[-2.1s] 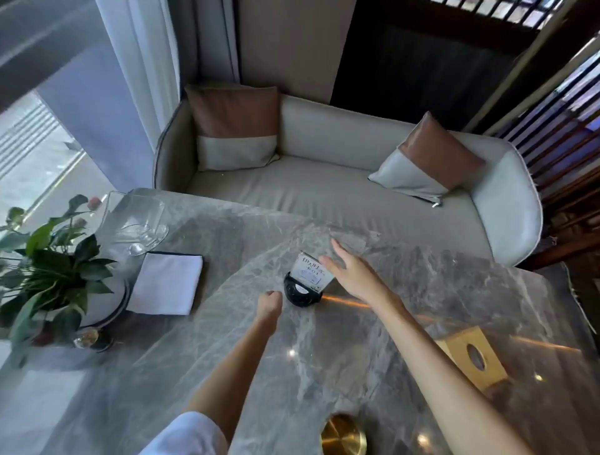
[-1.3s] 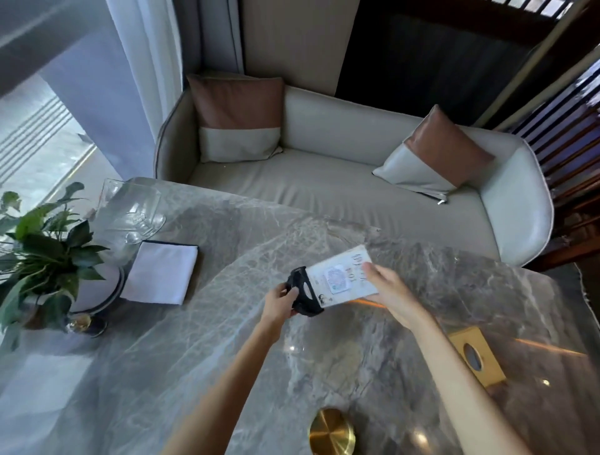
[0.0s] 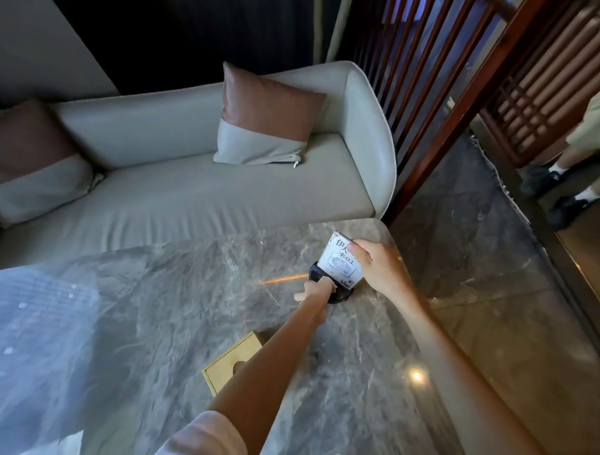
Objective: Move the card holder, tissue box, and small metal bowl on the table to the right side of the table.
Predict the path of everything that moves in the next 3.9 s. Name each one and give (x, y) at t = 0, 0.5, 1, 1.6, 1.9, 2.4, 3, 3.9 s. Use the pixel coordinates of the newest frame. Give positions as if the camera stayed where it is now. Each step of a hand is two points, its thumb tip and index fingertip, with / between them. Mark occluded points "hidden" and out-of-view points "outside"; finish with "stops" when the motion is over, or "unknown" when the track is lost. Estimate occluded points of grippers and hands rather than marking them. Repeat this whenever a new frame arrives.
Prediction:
small gold metal bowl: outside outside outside outside outside outside outside (360, 359)
left hand: (333, 289)/(328, 289) (337, 295)/(317, 284) (272, 313)/(278, 297) outside outside outside outside (276, 308)/(278, 287)
right hand: (352, 244)/(353, 258) (351, 258)/(344, 257) (328, 278)/(332, 258) outside outside outside outside (363, 316)/(372, 298)

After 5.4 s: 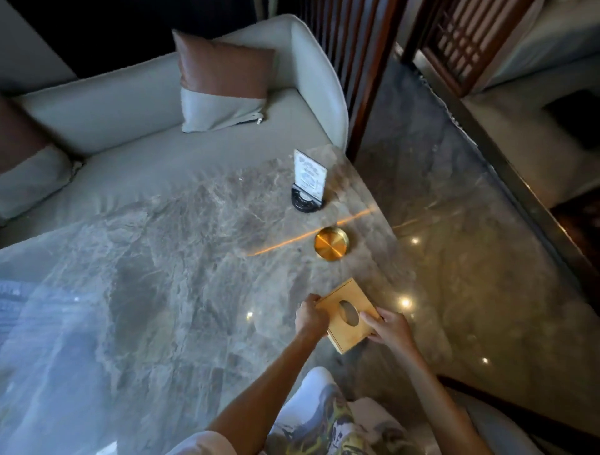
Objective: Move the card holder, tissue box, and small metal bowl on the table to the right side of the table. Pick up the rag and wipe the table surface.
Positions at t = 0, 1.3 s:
yellow tissue box: (348, 315) (287, 423)
left hand: (315, 312)/(321, 298) outside
right hand: (361, 316)/(361, 313) outside/(98, 429)

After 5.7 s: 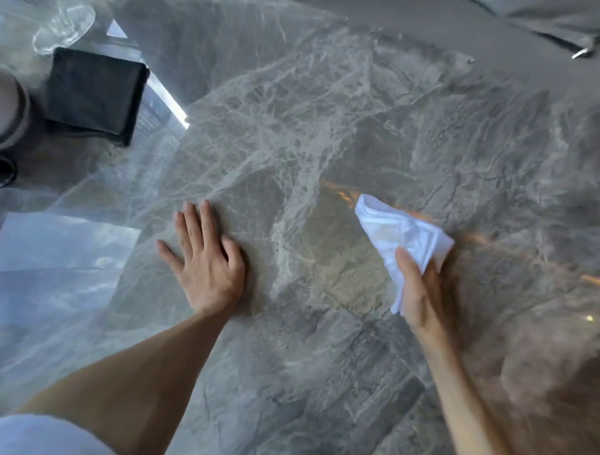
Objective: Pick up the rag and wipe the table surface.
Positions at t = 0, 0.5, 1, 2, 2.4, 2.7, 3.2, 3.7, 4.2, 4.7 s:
white rag: (403, 242) (374, 219) (347, 198) (352, 277) (350, 286) (317, 221) (471, 181) (290, 189) (370, 278) (473, 231)

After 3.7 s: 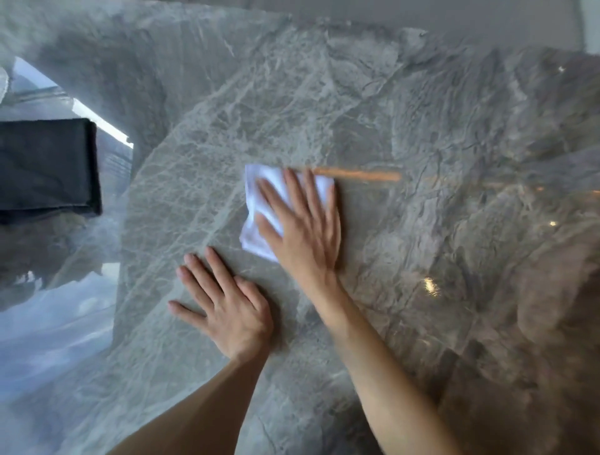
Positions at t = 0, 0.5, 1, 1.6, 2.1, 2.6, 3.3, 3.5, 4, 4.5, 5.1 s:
white rag: (286, 212) (387, 276) (467, 205) (430, 168) (445, 205) (414, 230) (388, 363) (462, 201) (437, 162) (403, 125) (333, 282)
right hand: (261, 217)/(264, 186) (365, 282)/(387, 253) (449, 178)/(462, 170) (390, 186)/(416, 167) (405, 234)/(454, 186) (379, 254)/(397, 240) (376, 385)/(363, 344) (413, 204)/(421, 199) (410, 158)/(427, 123) (369, 153)/(360, 140) (359, 299)/(322, 295)

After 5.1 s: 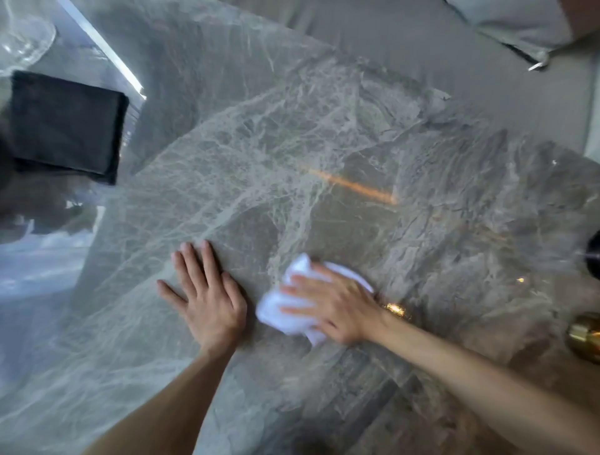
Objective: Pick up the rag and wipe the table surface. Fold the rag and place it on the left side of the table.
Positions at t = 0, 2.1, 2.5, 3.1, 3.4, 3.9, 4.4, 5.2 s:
white rag: (307, 298) (394, 217) (401, 276) (412, 363) (417, 406) (137, 443) outside outside
left hand: (221, 279)/(198, 248) (222, 278)/(200, 246) (222, 278)/(201, 246) (224, 278)/(202, 248) (222, 280)/(200, 247) outside/(87, 438) outside outside
right hand: (326, 318)/(295, 308) (379, 225)/(380, 193) unknown

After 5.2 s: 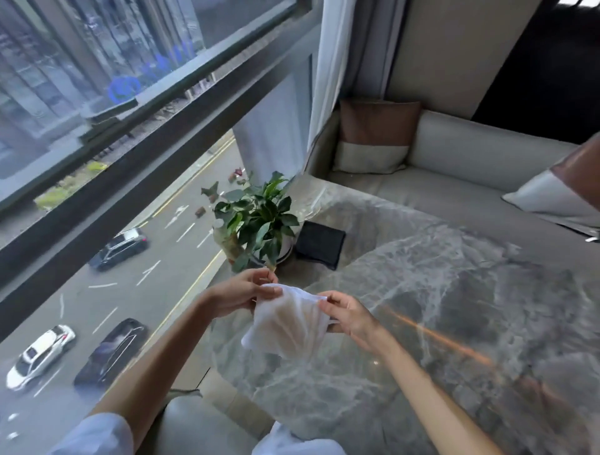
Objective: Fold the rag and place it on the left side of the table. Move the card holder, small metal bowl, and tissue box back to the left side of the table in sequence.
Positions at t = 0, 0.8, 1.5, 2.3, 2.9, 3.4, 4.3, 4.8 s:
white rag: (288, 321) (321, 234) (322, 239) (323, 242) (323, 242) (323, 242) hidden hidden
left hand: (282, 293)/(275, 291) (306, 243)/(309, 244) (318, 246)/(326, 224) (322, 318)/(329, 295) (401, 408)/(397, 375) (443, 445)/(430, 410) outside outside
right hand: (316, 302)/(311, 301) (327, 258)/(327, 259) (322, 251)/(333, 229) (373, 351)/(387, 336) outside/(483, 434) outside outside outside

